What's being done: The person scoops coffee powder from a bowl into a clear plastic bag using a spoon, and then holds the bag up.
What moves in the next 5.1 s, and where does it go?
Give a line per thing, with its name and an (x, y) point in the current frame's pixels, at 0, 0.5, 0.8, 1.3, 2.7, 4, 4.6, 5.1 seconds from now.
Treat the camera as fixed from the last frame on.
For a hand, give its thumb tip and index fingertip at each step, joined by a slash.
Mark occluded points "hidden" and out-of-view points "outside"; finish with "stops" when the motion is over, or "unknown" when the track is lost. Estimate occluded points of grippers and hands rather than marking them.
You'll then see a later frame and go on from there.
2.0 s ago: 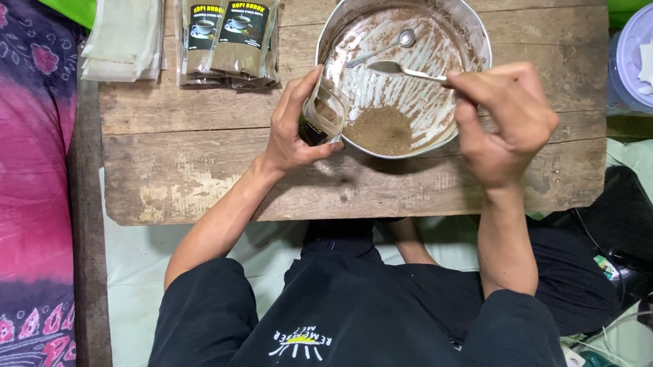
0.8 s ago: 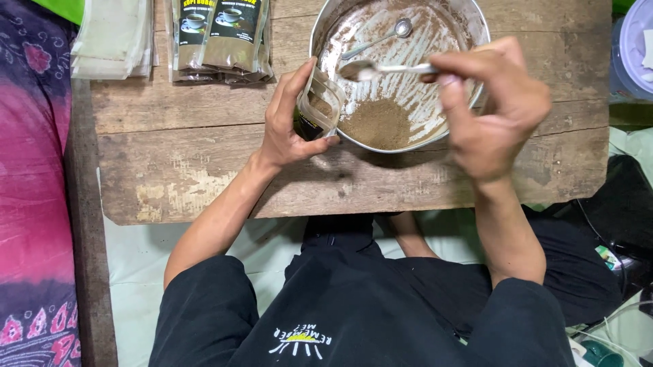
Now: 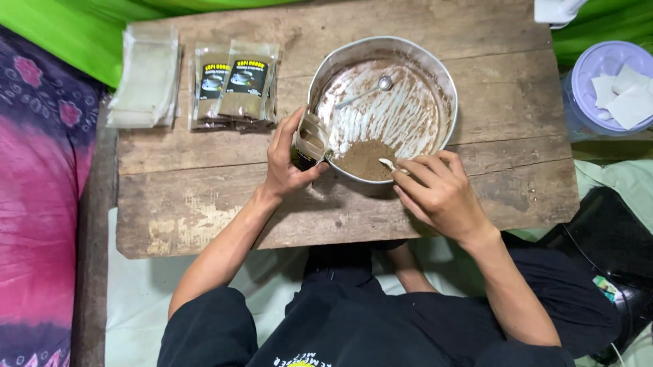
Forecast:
clear plastic bag of coffee powder: (309, 142) (295, 89) (348, 61) (357, 13) (379, 29) (394, 28) (380, 23) (387, 11)
left hand: (333, 167)/(306, 106) (256, 81)/outside (290, 30)/outside (370, 69)/(365, 10) (379, 63)/(374, 20) (371, 105)/(354, 102) (362, 98)/(352, 90) (368, 109)/(352, 97)
right hand: (395, 182)/(392, 174) (421, 120)/(399, 92) (381, 120)/(393, 119) (372, 97)/(376, 84) (381, 111)/(377, 81) (403, 105)/(401, 96) (392, 112)/(390, 104) (395, 100)/(399, 91)

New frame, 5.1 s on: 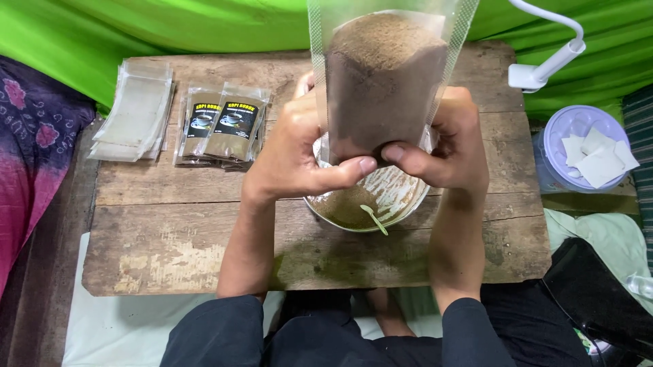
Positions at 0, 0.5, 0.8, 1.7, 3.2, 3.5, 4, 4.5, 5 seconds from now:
clear plastic bag of coffee powder: (385, 73) (392, 70) (397, 76) (400, 76) (400, 111) (400, 104) (399, 109) (397, 104) (387, 99)
left hand: (365, 167)/(348, 152) (366, 167)/(367, 143) (370, 166)/(356, 150) (369, 169)/(371, 136) (365, 193)/(355, 184) (366, 184)/(359, 175) (371, 189)/(387, 134) (379, 173)/(387, 107) (371, 167)/(380, 99)
right hand: (392, 157)/(396, 147) (388, 156)/(389, 146) (392, 157)/(393, 147) (391, 160)/(396, 156) (412, 193)/(410, 190) (411, 192)/(397, 159) (398, 188)/(397, 177) (395, 168)/(391, 158) (395, 163)/(393, 157)

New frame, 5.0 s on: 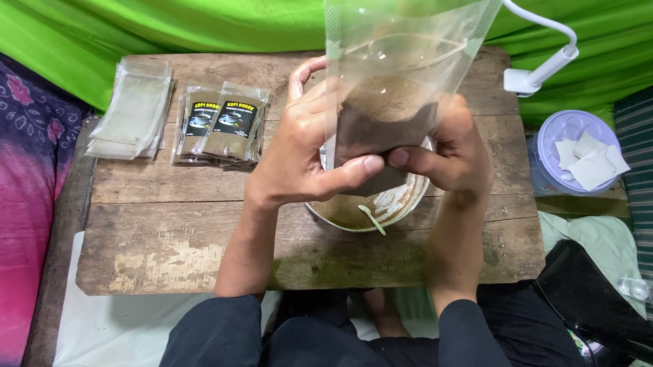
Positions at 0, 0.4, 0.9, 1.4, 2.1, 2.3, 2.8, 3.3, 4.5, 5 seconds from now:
clear plastic bag of coffee powder: (391, 100) (382, 112) (383, 117) (400, 109) (407, 109) (400, 111) (395, 114) (379, 112) (380, 84) (381, 85)
left hand: (375, 166)/(384, 100) (375, 165)/(384, 131) (369, 162)/(379, 136) (379, 164)/(374, 153) (394, 179)/(387, 132) (388, 165)/(392, 139) (387, 157)/(392, 101) (370, 139)/(379, 116) (384, 143)/(368, 113) (386, 147)/(374, 101)
right hand: (397, 163)/(395, 157) (405, 168)/(414, 161) (397, 166)/(388, 143) (410, 156)/(391, 144) (402, 152)/(396, 147) (416, 152)/(413, 158) (396, 153)/(396, 151) (388, 161)/(390, 149) (534, 98)/(451, 10) (548, 123)/(462, 10)

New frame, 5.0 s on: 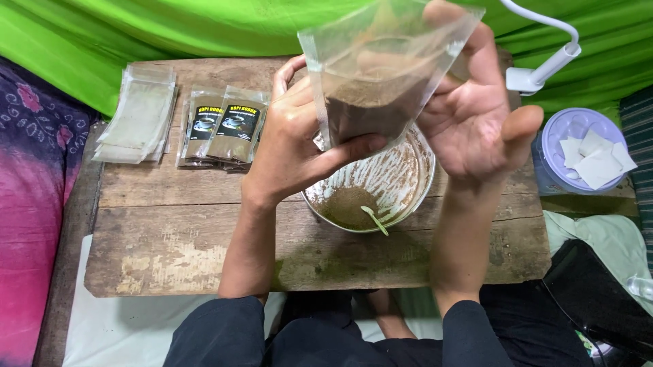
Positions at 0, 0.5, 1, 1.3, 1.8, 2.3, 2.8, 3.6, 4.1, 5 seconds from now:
clear plastic bag of coffee powder: (375, 87) (368, 79) (364, 85) (372, 76) (406, 58) (365, 83) (348, 108) (336, 105) (340, 108) (349, 99)
left hand: (382, 148)/(369, 102) (383, 145)/(369, 116) (331, 107)/(353, 78) (331, 128)/(349, 82) (382, 150)/(365, 136) (355, 119)/(346, 58) (363, 143)/(357, 94) (376, 147)/(363, 91) (382, 137)/(366, 101) (349, 149)/(353, 86)
right hand: (540, 120)/(455, 11) (389, 131)/(387, 87) (386, 138)/(386, 105) (392, 125)/(392, 96) (425, 99)/(428, 69) (390, 133)/(390, 108) (371, 160)/(367, 121) (365, 158)/(367, 126) (364, 146)/(379, 125) (370, 166)/(371, 140)

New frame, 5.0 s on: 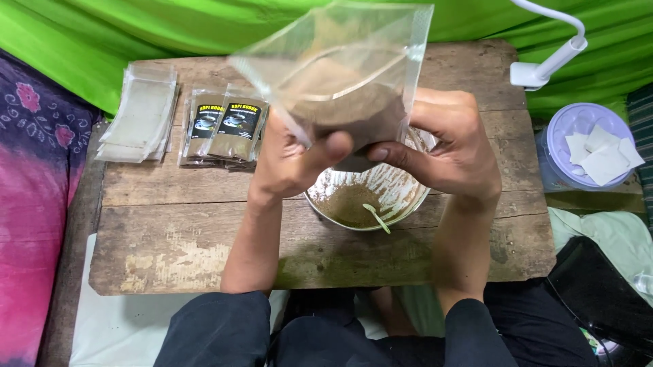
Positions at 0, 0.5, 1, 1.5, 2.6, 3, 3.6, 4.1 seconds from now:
clear plastic bag of coffee powder: (347, 94) (359, 83) (377, 69) (397, 75) (376, 59) (372, 56) stops
left hand: (348, 145)/(352, 81) (366, 158)/(361, 88) (380, 140)/(370, 81) (384, 151)/(375, 110) (382, 136)/(371, 80) (381, 135)/(365, 91) (377, 126)/(358, 92) (380, 129)/(365, 91)
right hand: (369, 162)/(370, 136) (375, 151)/(376, 129) (457, 85)/(454, 29) (569, 77)/outside (582, 79)/outside (489, 70)/outside (554, 96)/outside (527, 106)/outside

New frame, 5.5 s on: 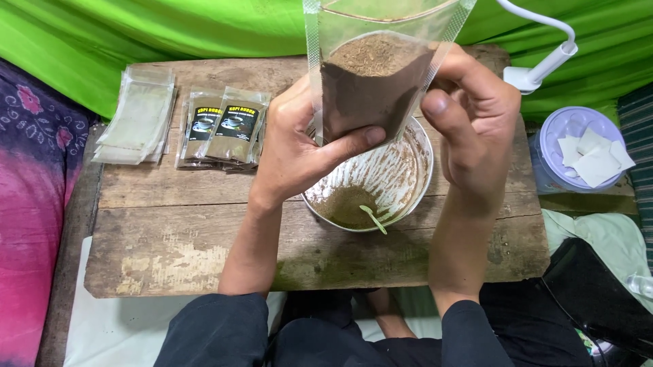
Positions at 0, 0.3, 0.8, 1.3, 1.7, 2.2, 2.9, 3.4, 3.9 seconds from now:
clear plastic bag of coffee powder: (375, 67) (380, 70) (383, 77) (389, 83) (388, 96) (389, 103) (390, 107) (390, 106) (400, 102)
left hand: (384, 141)/(371, 97) (384, 148)/(370, 114) (376, 136)/(369, 113) (376, 144)/(366, 129) (376, 151)/(370, 112) (379, 144)/(377, 102) (380, 156)/(376, 100) (379, 143)/(372, 103) (388, 160)/(378, 127)
right hand: (423, 101)/(410, 73) (427, 88)/(417, 86) (434, 87)/(423, 89) (430, 108)/(417, 99) (417, 122)/(404, 104) (393, 133)/(397, 92) (396, 137)/(400, 98) (393, 137)/(398, 94) (403, 130)/(412, 87)

